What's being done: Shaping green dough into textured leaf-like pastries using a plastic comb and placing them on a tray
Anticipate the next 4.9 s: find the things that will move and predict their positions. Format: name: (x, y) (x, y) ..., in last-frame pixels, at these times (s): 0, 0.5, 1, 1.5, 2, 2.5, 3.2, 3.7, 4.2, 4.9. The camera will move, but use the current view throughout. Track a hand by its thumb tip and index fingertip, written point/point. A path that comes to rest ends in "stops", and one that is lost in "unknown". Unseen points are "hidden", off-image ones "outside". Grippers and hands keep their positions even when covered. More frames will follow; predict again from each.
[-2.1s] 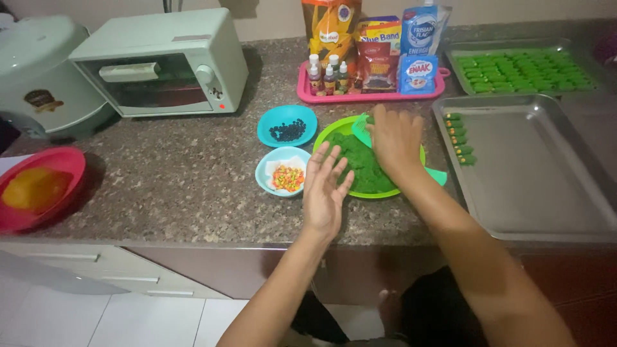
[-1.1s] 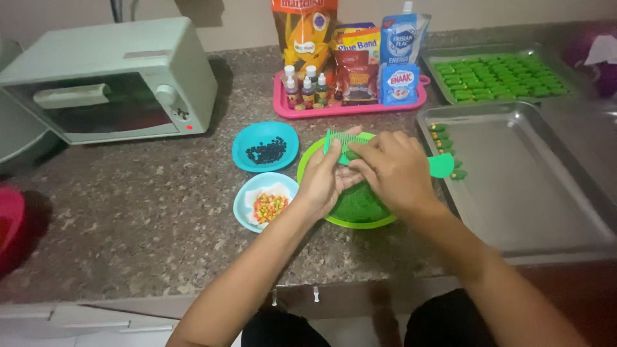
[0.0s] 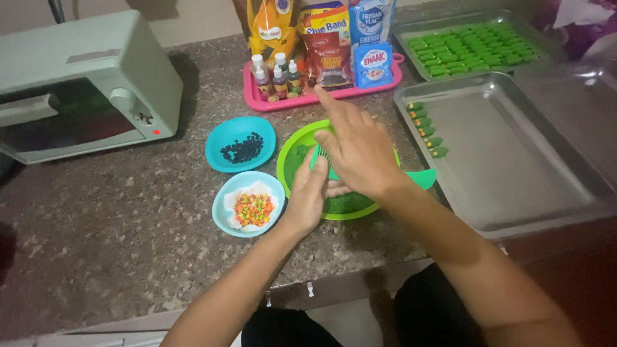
green plastic comb: (371, 172) (372, 175) (355, 157) (355, 161) (357, 166) (357, 167) (367, 151) (366, 156) (373, 162) (373, 162)
small green dough piece: hidden hidden (320, 150) (339, 147) (328, 148) (330, 144) hidden hidden (278, 175) (186, 215)
left hand: (321, 158)/(329, 140) (328, 161)/(333, 146) (308, 144)/(316, 141) (306, 146)/(315, 141) (309, 149)/(318, 144) (311, 149)/(320, 145) (312, 148)/(298, 125) (293, 144)/(284, 119) (251, 147)/(280, 115) (165, 189)/(174, 160)
right hand: (316, 130)/(317, 87) (318, 119)/(321, 102) (336, 150)/(335, 144) (332, 158)/(321, 151) (331, 150)/(326, 141) (334, 147)/(330, 139) (350, 127)/(352, 125) (355, 129)/(362, 127) (284, 185)/(285, 169) (267, 198)/(268, 194)

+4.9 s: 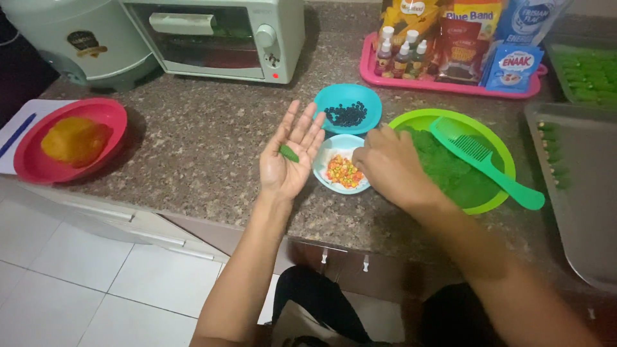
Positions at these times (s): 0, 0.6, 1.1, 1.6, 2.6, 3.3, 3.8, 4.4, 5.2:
small green dough piece: (288, 153) (295, 160) (343, 135) (341, 142) (324, 131) stops
left hand: (282, 124)/(295, 101) (292, 134)/(306, 109) (352, 105)/(376, 88) (351, 113)/(380, 99) (319, 98)/(350, 86) (318, 97)/(349, 85) (320, 97)/(353, 85) (316, 97)/(350, 82) (321, 100)/(345, 82)
right hand: (358, 165)/(360, 162) (347, 172)/(355, 170) (370, 125)/(373, 124) (349, 133)/(350, 130) (398, 208)/(402, 213) (405, 209)/(397, 203) (409, 217)/(404, 217) (371, 154)/(378, 155) (358, 166)/(358, 161)

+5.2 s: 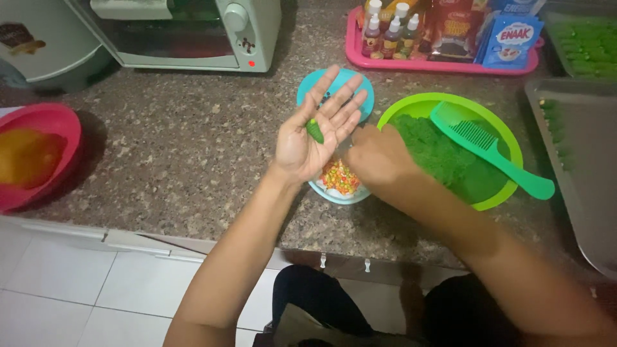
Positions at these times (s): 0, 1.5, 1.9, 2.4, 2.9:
small green dough piece: (314, 130) (318, 138) (317, 138) (316, 139) (330, 138)
left hand: (310, 93)/(336, 69) (297, 100)/(349, 77) (294, 104)/(347, 76) (275, 98)/(332, 69) (279, 112)/(318, 65)
right hand: (353, 161)/(354, 156) (323, 139)/(325, 129) (315, 140)/(322, 131) (317, 147)/(310, 129) (318, 144)/(323, 133)

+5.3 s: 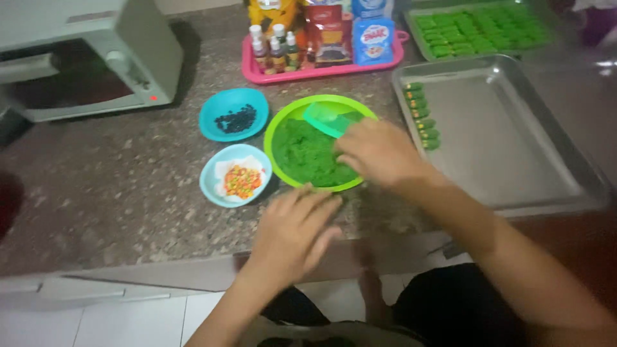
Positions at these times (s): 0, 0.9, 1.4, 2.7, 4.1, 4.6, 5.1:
small green dough piece: hidden hidden (291, 134) (285, 151) hidden hidden (322, 123)
left hand: (339, 234)/(339, 205) (320, 204)/(323, 204) (253, 118)/(260, 92) (240, 108)/(287, 80) (323, 127)/(335, 117) (285, 108)/(298, 95) (311, 123)/(326, 107)
right hand: (345, 160)/(340, 153) (302, 156)/(298, 153) (297, 135)/(288, 121) (282, 156)/(279, 141) (325, 134)/(330, 131) (319, 134)/(312, 121) (312, 125)/(309, 110)

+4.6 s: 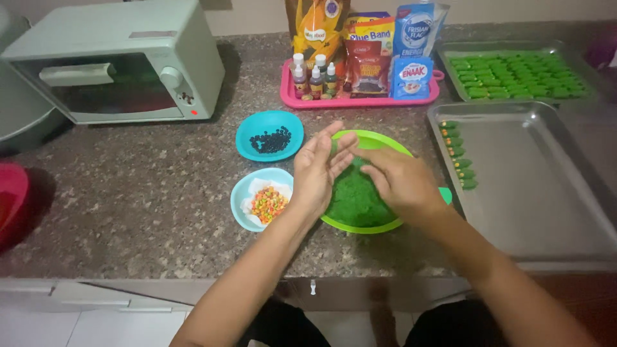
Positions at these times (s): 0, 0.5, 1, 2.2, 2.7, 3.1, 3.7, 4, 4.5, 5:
small green dough piece: hidden (363, 155) (353, 152) hidden hidden hidden hidden hidden hidden (331, 178)
left hand: (327, 137)/(339, 124) (352, 153)/(366, 138) (351, 150)/(366, 139) (309, 149)/(346, 122) (304, 160)/(356, 133) (304, 160)/(324, 137) (312, 142)/(353, 126) (297, 195)/(283, 134) (309, 139)/(353, 137) (340, 151)/(358, 134)
right hand: (361, 165)/(354, 152) (354, 156)/(353, 141) (359, 160)/(352, 146) (309, 192)/(297, 120) (302, 210)/(283, 133) (298, 189)/(284, 128) (302, 174)/(294, 110) (306, 156)/(301, 98) (323, 141)/(319, 85) (358, 130)/(354, 72)

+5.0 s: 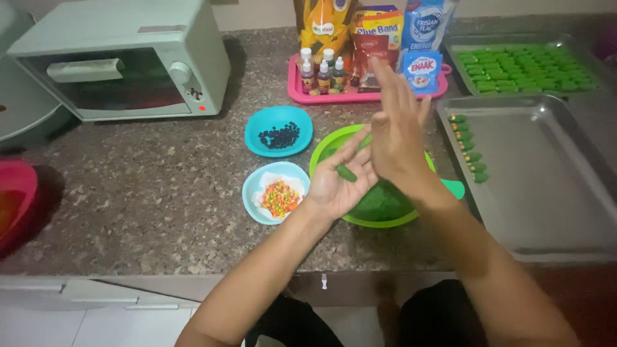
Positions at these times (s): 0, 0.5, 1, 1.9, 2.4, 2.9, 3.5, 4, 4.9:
green plastic comb: (407, 170) (407, 170) (407, 170) (409, 170) (397, 158) (393, 155) (395, 160) (393, 162) (388, 160)
small green dough piece: (345, 173) (346, 172) (333, 169) (379, 132) (393, 125) (368, 151) (369, 152) (370, 152) (372, 141)
left hand: (354, 145)/(372, 127) (322, 128)/(371, 123) (303, 136)/(342, 120) (350, 142)/(327, 114) (351, 139)/(369, 138) (355, 144)/(362, 144) (344, 148)/(357, 144) (354, 143)/(355, 138) (346, 142)/(354, 140)
right hand: (378, 122)/(373, 64) (319, 135)/(334, 71) (335, 177)/(337, 161) (381, 139)/(388, 128) (390, 132)/(393, 120) (372, 158)/(369, 139) (340, 131)/(345, 93) (378, 103)/(369, 89) (369, 145)/(365, 138)

